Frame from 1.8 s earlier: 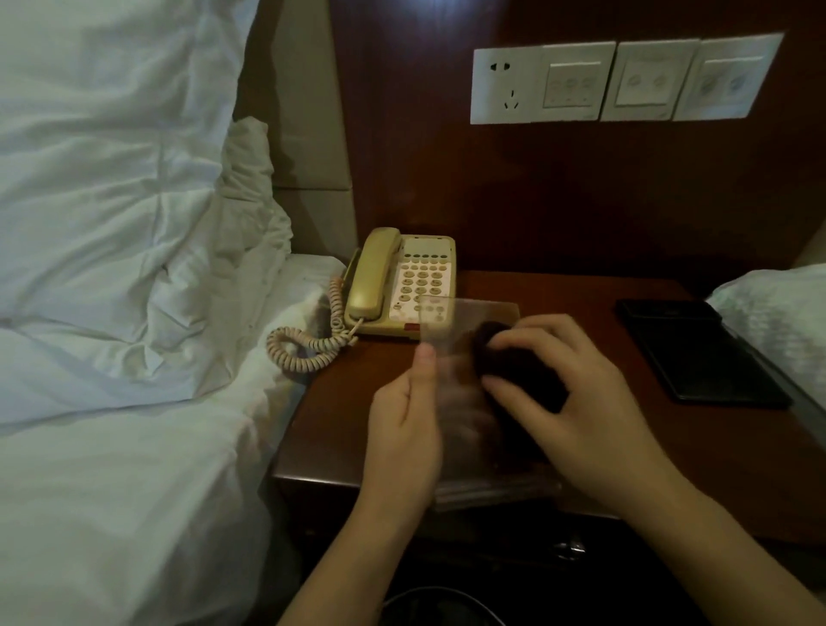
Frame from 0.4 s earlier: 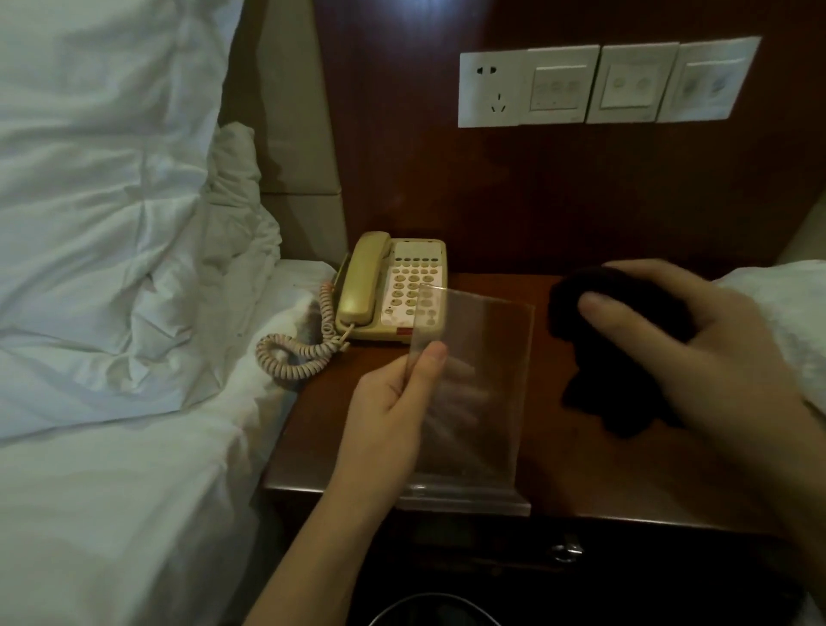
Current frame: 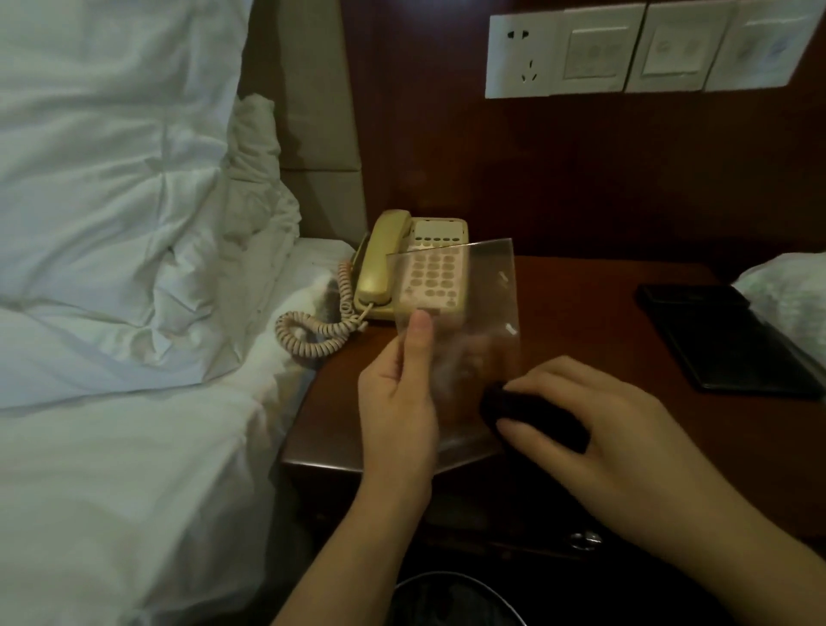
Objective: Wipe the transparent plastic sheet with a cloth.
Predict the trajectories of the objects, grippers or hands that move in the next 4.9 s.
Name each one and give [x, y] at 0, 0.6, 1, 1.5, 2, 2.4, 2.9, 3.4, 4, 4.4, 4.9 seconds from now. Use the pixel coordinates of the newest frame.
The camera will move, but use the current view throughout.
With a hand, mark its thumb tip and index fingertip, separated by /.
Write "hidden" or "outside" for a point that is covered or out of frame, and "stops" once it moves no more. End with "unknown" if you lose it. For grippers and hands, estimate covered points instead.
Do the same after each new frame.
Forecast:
clear acrylic sign holder sheet: [458, 348] [486, 345] [482, 347] [464, 321] [458, 316] [441, 333] [442, 345] [495, 347] [491, 367] [483, 365] [482, 366]
dark cloth: [536, 423] [565, 409] [572, 403] [557, 395] [568, 377] [603, 369] [557, 394] [591, 375] [591, 380] [561, 400] [555, 394]
left hand: [425, 318]/[465, 318] [465, 327]/[487, 313] [499, 355]/[529, 372] [499, 343]/[527, 351] [484, 338]/[517, 339] [481, 336]/[526, 337] [539, 373]/[546, 348] [543, 342]/[531, 355] [562, 323]/[545, 279] [481, 287]/[505, 315] [480, 277]/[507, 285]
right hand: [505, 429]/[486, 397] [538, 395]/[536, 367] [546, 379]/[545, 358] [529, 407]/[529, 366] [530, 378]/[531, 343] [567, 357]/[579, 318] [551, 371]/[560, 335] [574, 350]/[581, 298] [564, 362]/[550, 303] [515, 439]/[520, 325] [518, 376]/[523, 297]

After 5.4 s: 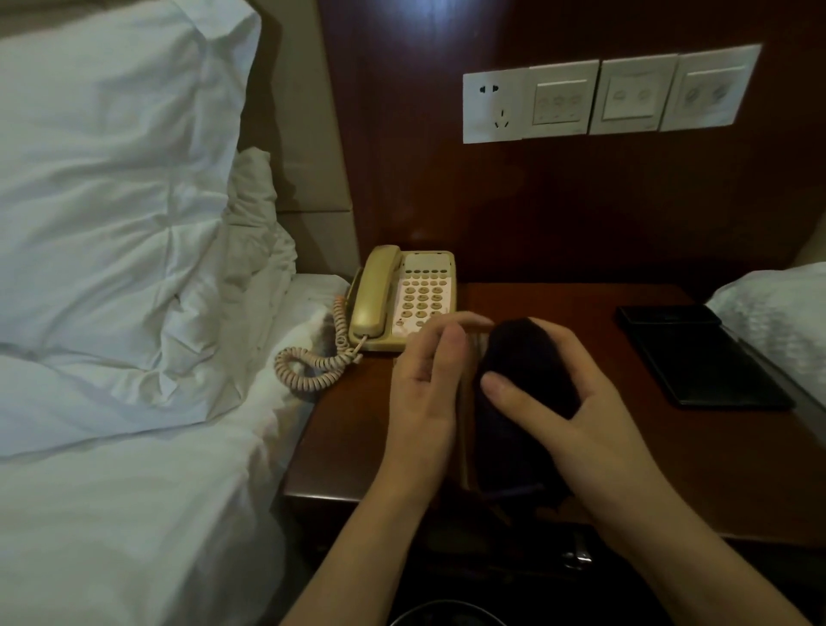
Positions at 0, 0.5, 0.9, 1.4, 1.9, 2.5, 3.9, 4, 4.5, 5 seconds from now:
clear acrylic sign holder sheet: [462, 403] [481, 417] [474, 417] [466, 404] [474, 400] [464, 373] [499, 412] [504, 412] [487, 405] [474, 381]
dark cloth: [523, 410] [543, 379] [533, 380] [526, 419] [532, 414] [538, 402] [583, 416] [582, 410] [566, 421] [569, 405]
left hand: [460, 321]/[496, 325] [494, 332]/[519, 331] [490, 335]/[510, 335] [476, 327]/[490, 327] [478, 330]/[523, 328] [493, 356]/[501, 376] [535, 377]/[518, 396] [538, 371]/[516, 387] [484, 377]/[426, 376] [497, 371]/[447, 331]
right hand: [490, 383]/[503, 318] [511, 324]/[542, 283] [500, 338]/[524, 298] [495, 390]/[492, 359] [499, 383]/[500, 349] [508, 372]/[503, 345] [542, 394]/[541, 353] [545, 386]/[550, 345] [537, 388]/[556, 365] [534, 388]/[535, 360]

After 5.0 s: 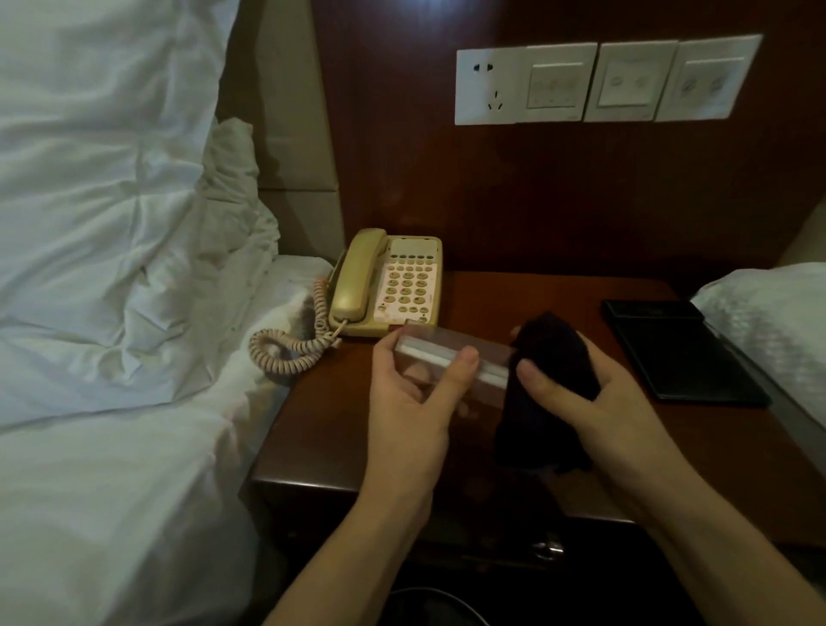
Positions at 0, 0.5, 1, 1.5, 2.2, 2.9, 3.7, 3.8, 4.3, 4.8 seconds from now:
clear acrylic sign holder sheet: [452, 368] [450, 361] [452, 355] [492, 355] [537, 383] [498, 391] [521, 378] [526, 380] [607, 262] [664, 241]
dark cloth: [547, 394] [533, 392] [548, 409] [539, 415] [603, 390] [563, 412] [561, 390] [602, 371] [719, 373] [729, 361]
left hand: [476, 357]/[427, 316] [467, 350]/[432, 313] [473, 358]/[420, 299] [489, 360]/[486, 337] [541, 399]/[553, 313] [498, 330]/[533, 371] [491, 363]/[533, 366] [493, 363]/[527, 355] [582, 263]/[595, 253] [640, 245]/[658, 238]
right hand: [512, 375]/[515, 346] [499, 388]/[499, 353] [525, 382]/[503, 361] [514, 402]/[505, 370] [578, 363]/[569, 326] [526, 400]/[527, 354] [533, 350]/[560, 328] [584, 318]/[614, 304] [706, 326]/[727, 329] [713, 322]/[724, 327]

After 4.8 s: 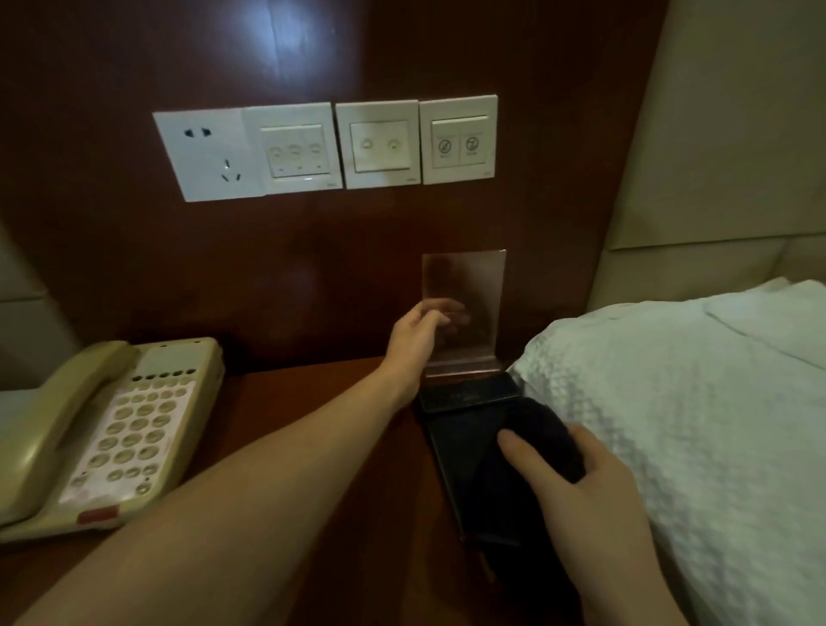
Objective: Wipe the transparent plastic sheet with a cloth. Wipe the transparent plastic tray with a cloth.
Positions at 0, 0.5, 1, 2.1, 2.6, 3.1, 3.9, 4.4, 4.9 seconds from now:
dark cloth: [523, 484] [536, 485] [521, 494] outside outside outside outside outside outside
left hand: [442, 319]/[460, 307] [446, 323]/[456, 317] [412, 386]/[435, 381] outside outside outside outside outside outside/[768, 312]
right hand: [499, 432]/[514, 433] [509, 428]/[521, 430] [503, 432]/[532, 414] outside outside outside outside outside outside

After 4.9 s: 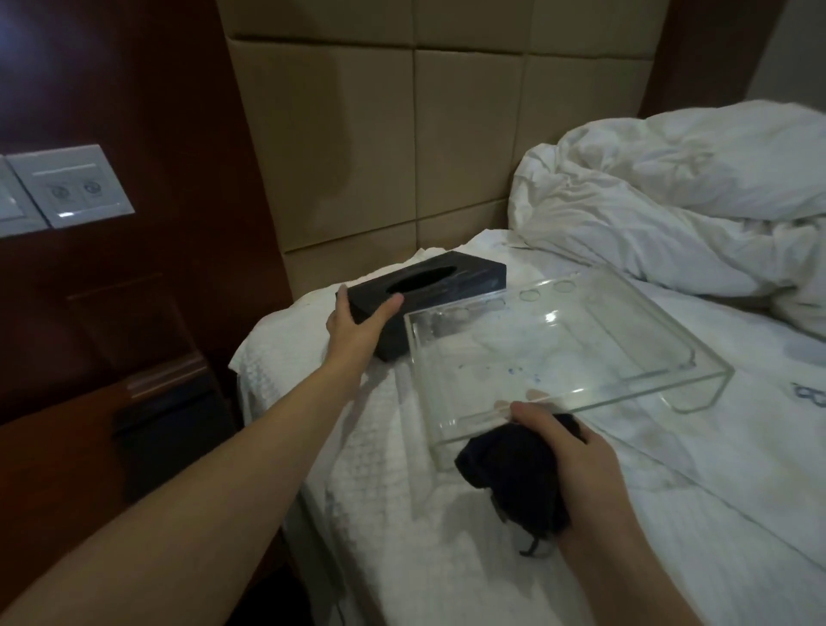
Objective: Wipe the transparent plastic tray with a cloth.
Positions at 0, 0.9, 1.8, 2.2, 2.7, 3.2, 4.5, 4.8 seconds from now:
dark cloth: [516, 475] outside outside outside outside outside outside [80, 624]
black tissue box: [426, 297] [397, 305] stops
clear acrylic tray stand with legs: [555, 355] outside outside outside outside outside outside outside
clear shallow plastic tray: [551, 358] outside outside outside outside outside outside outside
left hand: [402, 295]/[344, 284] outside outside outside outside outside outside outside
right hand: [504, 407]/[504, 414] outside outside outside outside outside [31, 553]/[72, 478] [33, 555]/[88, 474]

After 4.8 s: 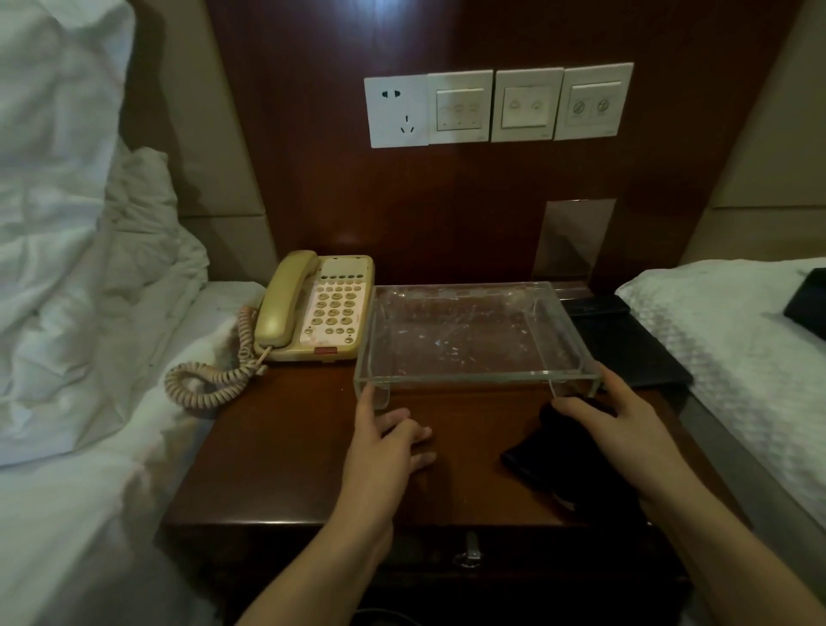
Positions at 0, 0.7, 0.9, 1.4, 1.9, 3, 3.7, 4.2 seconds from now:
dark cloth: [565, 458] [568, 457] [569, 448] [577, 449] [583, 470] outside outside outside
clear shallow plastic tray: [471, 339] [466, 335] [465, 336] [468, 342] [474, 361] [503, 485] [520, 557] [519, 506]
left hand: [415, 420]/[371, 374] [422, 340]/[404, 363] [424, 345]/[406, 362] [430, 355]/[434, 383] [438, 369]/[442, 403] [408, 505]/[411, 536] [390, 598]/[401, 611] [391, 551]/[401, 539]
right hand: [554, 390]/[575, 348] [553, 379]/[569, 349] [565, 365]/[572, 349] [563, 370]/[581, 349] [565, 380]/[595, 358] [568, 581]/[577, 559] outside/[680, 616] [683, 604]/[673, 581]

